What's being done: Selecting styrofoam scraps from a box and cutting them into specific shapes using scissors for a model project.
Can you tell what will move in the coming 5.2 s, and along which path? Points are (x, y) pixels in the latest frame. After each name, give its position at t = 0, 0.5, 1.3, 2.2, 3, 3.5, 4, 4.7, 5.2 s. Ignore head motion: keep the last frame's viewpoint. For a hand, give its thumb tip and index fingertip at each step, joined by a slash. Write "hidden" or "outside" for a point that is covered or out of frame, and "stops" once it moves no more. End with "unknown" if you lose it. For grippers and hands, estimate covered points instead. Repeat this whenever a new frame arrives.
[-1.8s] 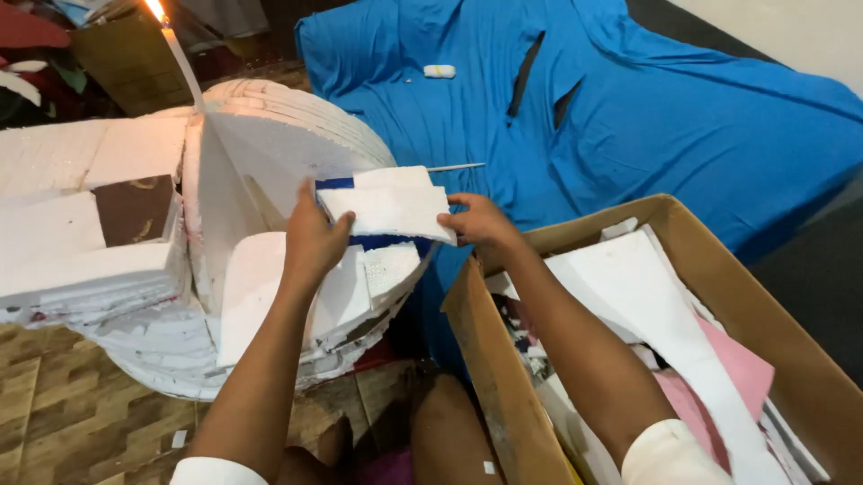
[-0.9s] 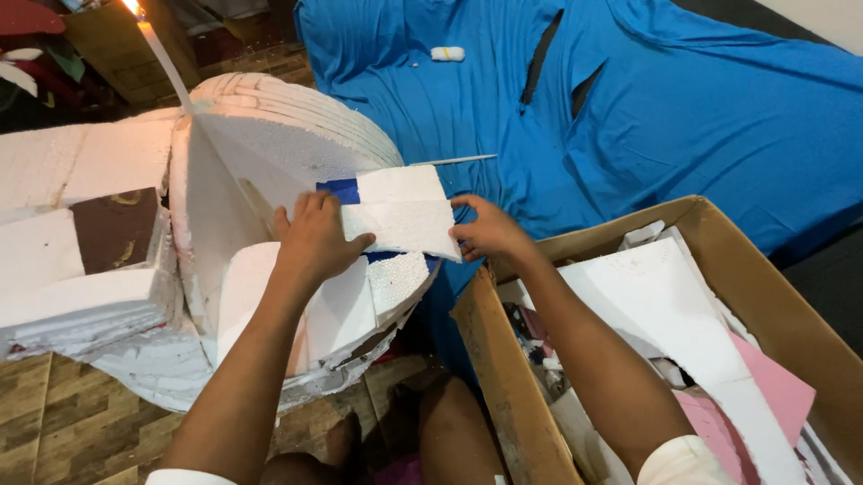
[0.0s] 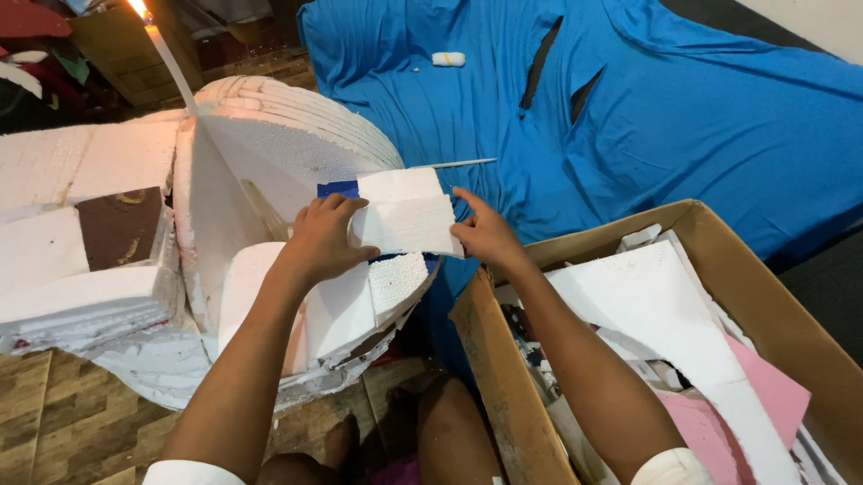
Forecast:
white styrofoam piece: (403, 225) (408, 194) (360, 474) (647, 374) (653, 403) (650, 402) (644, 401) (636, 394) (631, 386)
left hand: (373, 253)/(362, 204) (362, 208)/(354, 162) outside/(346, 445) (646, 373)/(633, 329) (654, 389)/(660, 362) (654, 386)/(656, 354) (651, 383)/(647, 348) (643, 375)/(633, 336) (628, 365)/(622, 334)
right hand: (459, 230)/(456, 195) (474, 198)/(476, 172) (543, 356)/(560, 352) outside/(782, 463) outside/(772, 444) outside/(755, 438) (693, 479)/(734, 429) (677, 468)/(723, 429) (668, 477)/(703, 427)

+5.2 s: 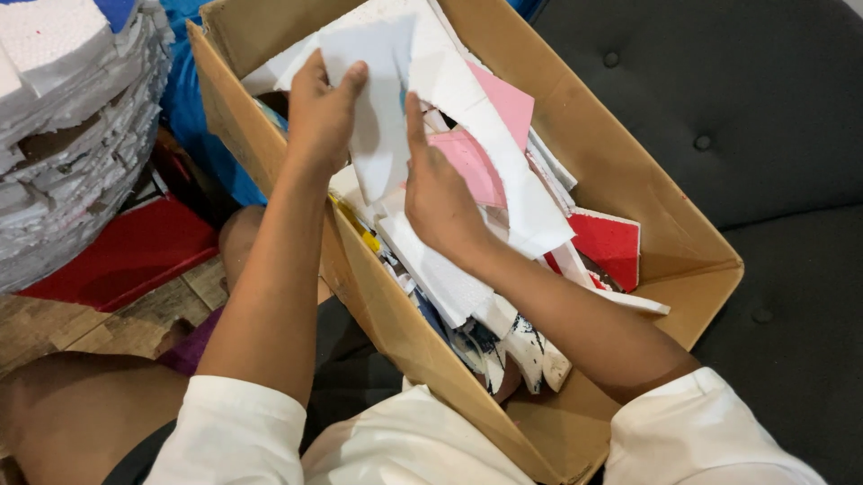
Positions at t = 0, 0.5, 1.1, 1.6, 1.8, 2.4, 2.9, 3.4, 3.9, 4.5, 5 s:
white styrofoam piece: (372, 105) (365, 102) (356, 94) (352, 93) (349, 91) (339, 88) (337, 85) (348, 88) (384, 127) (424, 164) (414, 158)
blue utility knife: (405, 102) (396, 118) (394, 140) (393, 151) (392, 151) (391, 161) (395, 164) (446, 169) (459, 229) stops
left hand: (356, 72)/(352, 52) (350, 68)/(341, 46) (337, 60)/(332, 42) (331, 56)/(328, 40) (327, 53)/(324, 36) (312, 46)/(309, 31) (299, 42)/(293, 29) (325, 55)/(314, 38) (372, 75)/(364, 71) (420, 115)/(416, 107) (404, 106)/(399, 99)
right hand: (411, 169)/(416, 97) (412, 187)/(409, 115) (414, 202)/(406, 137) (416, 217)/(405, 153) (415, 221)/(408, 156) (419, 232)/(407, 167) (425, 232)/(408, 168) (442, 200)/(436, 147) (448, 157)/(444, 142) (466, 114)/(460, 134) (448, 145)/(448, 142)

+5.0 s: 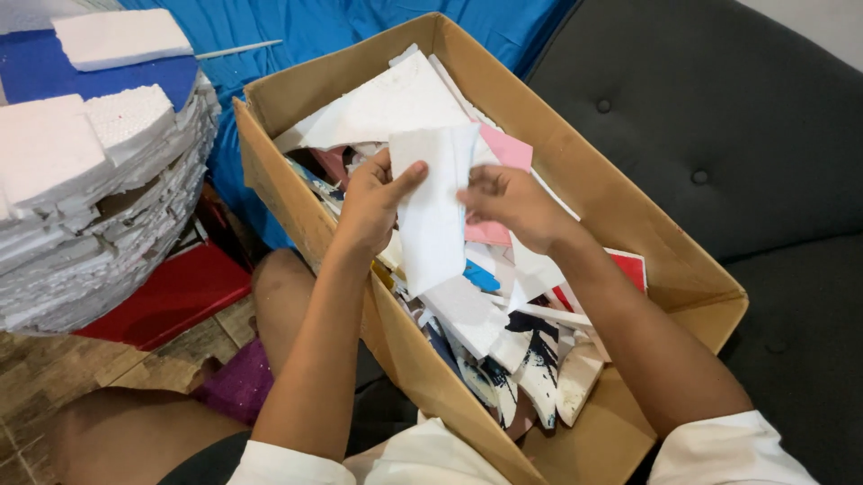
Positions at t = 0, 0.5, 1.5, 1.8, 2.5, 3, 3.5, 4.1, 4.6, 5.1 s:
white styrofoam piece: (431, 206) (426, 207) (417, 198) (415, 195) (417, 200) (422, 200) (432, 207) (420, 205) (419, 209) (413, 203)
left hand: (423, 162)/(418, 154) (415, 156)/(412, 154) (404, 152)/(398, 147) (403, 151)/(396, 146) (407, 157)/(401, 148) (413, 161)/(409, 153) (427, 171)/(422, 162) (414, 159)/(408, 155) (408, 159)/(410, 152) (400, 153)/(400, 149)
right hand: (463, 195)/(463, 192) (456, 221)/(451, 216) (451, 242)/(441, 228) (453, 252)/(444, 238) (456, 236)/(446, 232) (463, 222)/(456, 198) (463, 197)/(470, 192) (481, 193)/(515, 152) (454, 206)/(452, 205) (455, 252)/(446, 243)

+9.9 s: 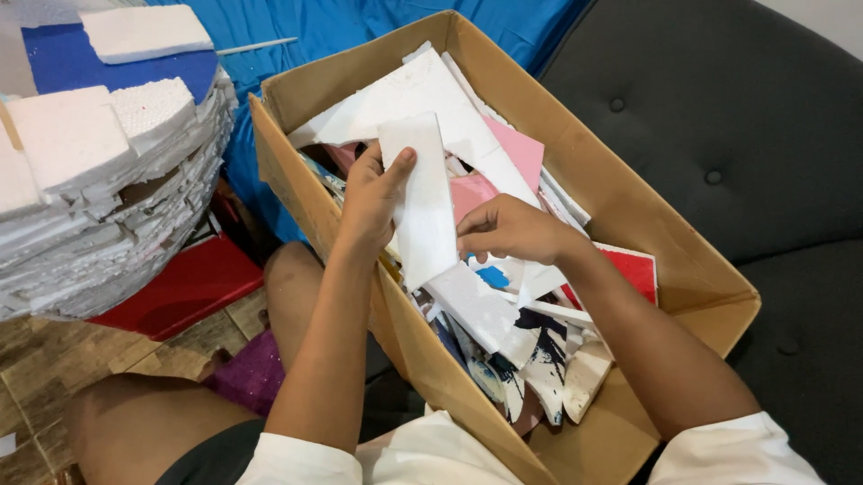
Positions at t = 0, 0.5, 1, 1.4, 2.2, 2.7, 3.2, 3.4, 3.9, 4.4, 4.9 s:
white styrofoam piece: (421, 199) (422, 202) (432, 210) (426, 200) (186, 66) (203, 87) (213, 91) (209, 88) (209, 68) outside (157, 49)
left hand: (409, 150)/(405, 144) (413, 154)/(409, 148) (429, 164)/(422, 150) (413, 159)/(399, 149) (108, 87)/(98, 56) (142, 98)/(135, 73) (148, 98)/(133, 69) (150, 104)/(133, 71) (136, 92)/(125, 52) (179, 43)/(184, 36) (207, 90)/(210, 104)
right hand: (466, 249)/(449, 241) (478, 233)/(457, 224) (462, 230)/(463, 227) (476, 202)/(477, 221) (257, 64)/(267, 49) (263, 85)/(272, 76) (273, 96)/(283, 89) (266, 86)/(278, 80) (269, 56)/(249, 30) outside (244, 64)/(235, 41)

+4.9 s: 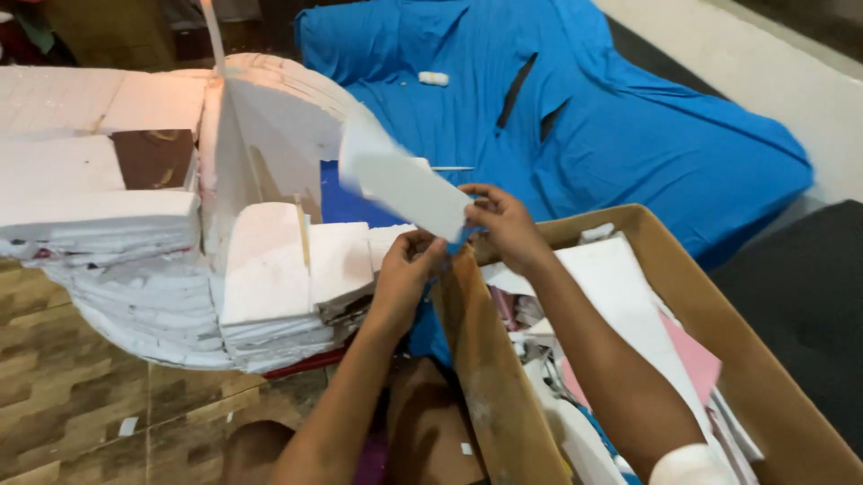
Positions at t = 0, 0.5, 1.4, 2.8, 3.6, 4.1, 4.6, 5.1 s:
white styrofoam piece: (405, 185) (405, 206) (405, 210) (602, 261) (591, 293) (593, 304) (601, 318) (617, 332)
blue utility knife: (614, 451) (614, 451) (614, 451) (614, 451) (581, 423) (686, 359) (644, 321) (623, 316)
left hand: (445, 240)/(430, 238) (380, 214)/(381, 183) (384, 221)/(379, 189) (596, 291)/(586, 278) (590, 313)/(575, 295) (585, 329)/(577, 304) (601, 337)/(578, 315) (603, 332)/(590, 313)
right hand: (466, 210)/(464, 188) (443, 198)/(434, 191) (436, 197)/(441, 193) (652, 461)/(663, 456) (608, 454)/(606, 441) (721, 367)/(707, 354) (692, 383)/(674, 326) (674, 383)/(650, 330)

